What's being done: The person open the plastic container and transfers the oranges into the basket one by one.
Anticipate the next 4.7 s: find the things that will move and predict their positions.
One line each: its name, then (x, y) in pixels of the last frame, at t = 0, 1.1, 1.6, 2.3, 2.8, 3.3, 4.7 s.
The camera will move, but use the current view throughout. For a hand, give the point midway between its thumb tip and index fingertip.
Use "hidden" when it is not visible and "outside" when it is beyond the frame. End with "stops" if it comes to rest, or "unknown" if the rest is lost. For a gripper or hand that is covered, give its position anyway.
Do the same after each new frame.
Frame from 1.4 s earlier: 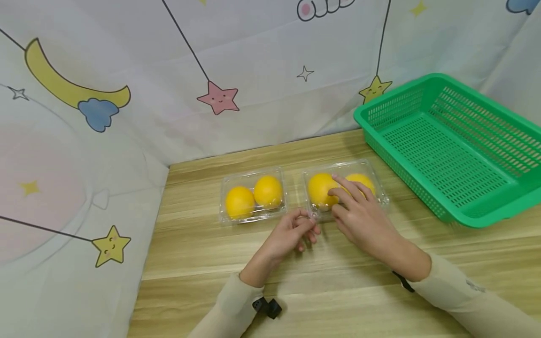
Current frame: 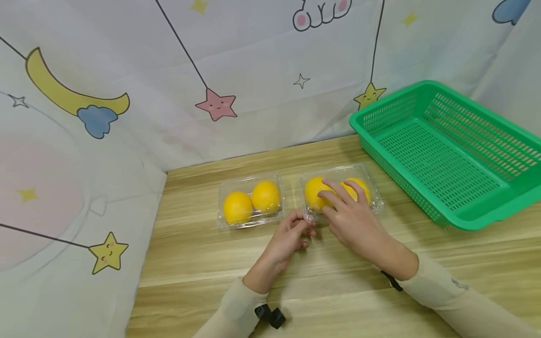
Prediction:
left hand: (307, 221) (306, 230) (329, 236) (347, 215) stops
right hand: (323, 214) (324, 217) (348, 203) (374, 197) (371, 207) stops

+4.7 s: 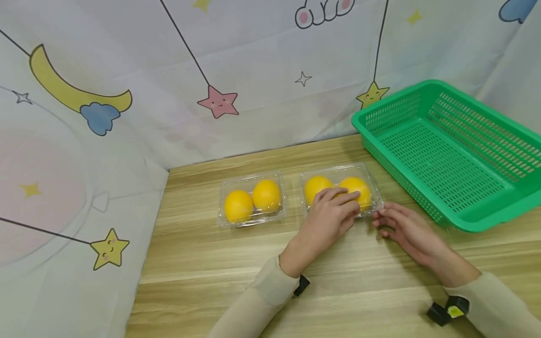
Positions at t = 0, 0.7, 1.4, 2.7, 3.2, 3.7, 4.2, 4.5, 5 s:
left hand: (351, 214) (348, 209) (340, 203) (323, 221) (324, 226) (324, 234) unknown
right hand: (371, 208) (372, 209) (372, 210) (359, 201) (336, 202) (315, 198) (310, 196) stops

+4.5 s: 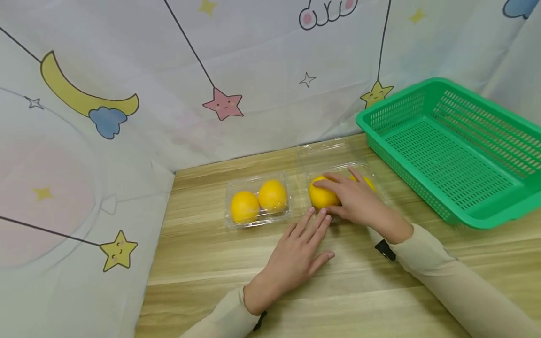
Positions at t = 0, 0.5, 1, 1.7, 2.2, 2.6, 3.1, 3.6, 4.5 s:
orange: (325, 192) (324, 193) (324, 194) (324, 194) (324, 194) (324, 194) (324, 194) (325, 189) (392, 167)
right hand: (315, 196) (315, 198) (315, 199) (314, 197) (314, 197) (313, 196) (313, 195) (314, 189) (378, 172)

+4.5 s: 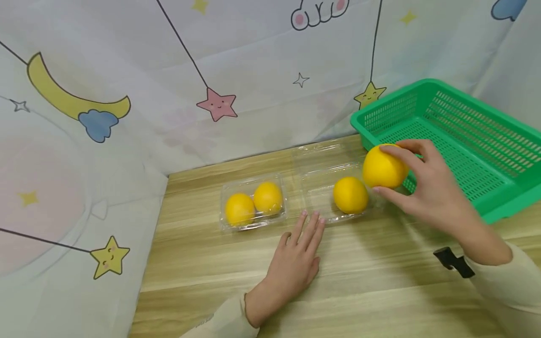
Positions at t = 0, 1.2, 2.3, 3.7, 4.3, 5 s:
orange: (385, 167) (466, 163) (454, 185) (454, 196) (452, 196) (454, 192)
right hand: (372, 172) (455, 160) (439, 184) (431, 183) (432, 182) (434, 178)

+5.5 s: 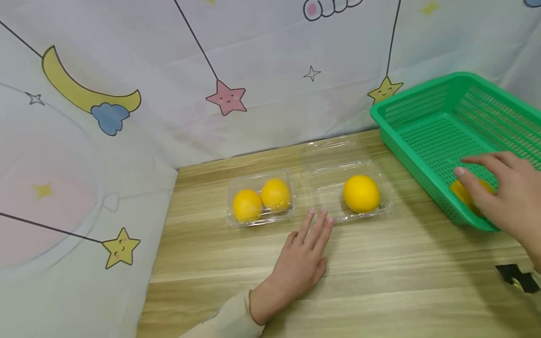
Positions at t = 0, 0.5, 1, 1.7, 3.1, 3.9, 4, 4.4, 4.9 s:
orange: (362, 193) (362, 193) (361, 193) (359, 191) (360, 192) (372, 182) (378, 178) (394, 168) (423, 149)
right hand: (452, 163) (382, 182) (356, 194) (346, 194) (347, 193) (364, 180) (369, 179) (386, 171) (417, 147)

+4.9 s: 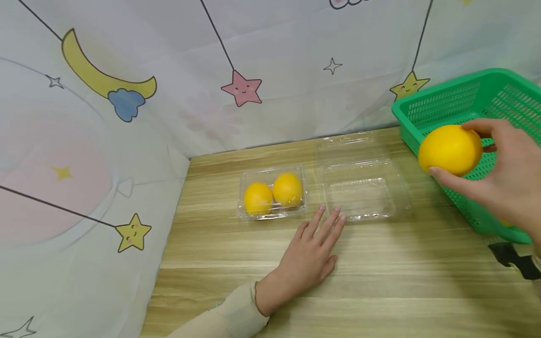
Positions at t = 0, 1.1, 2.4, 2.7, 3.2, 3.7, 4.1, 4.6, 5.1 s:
clear plastic clamshell container: (360, 179) hidden hidden hidden hidden (361, 178) (362, 177) (370, 175) hidden
orange: (450, 151) (486, 155) (469, 174) stops
right hand: (443, 149) (477, 145) (466, 168) (464, 168) (461, 166) (460, 165) (461, 164) (462, 159) (466, 152)

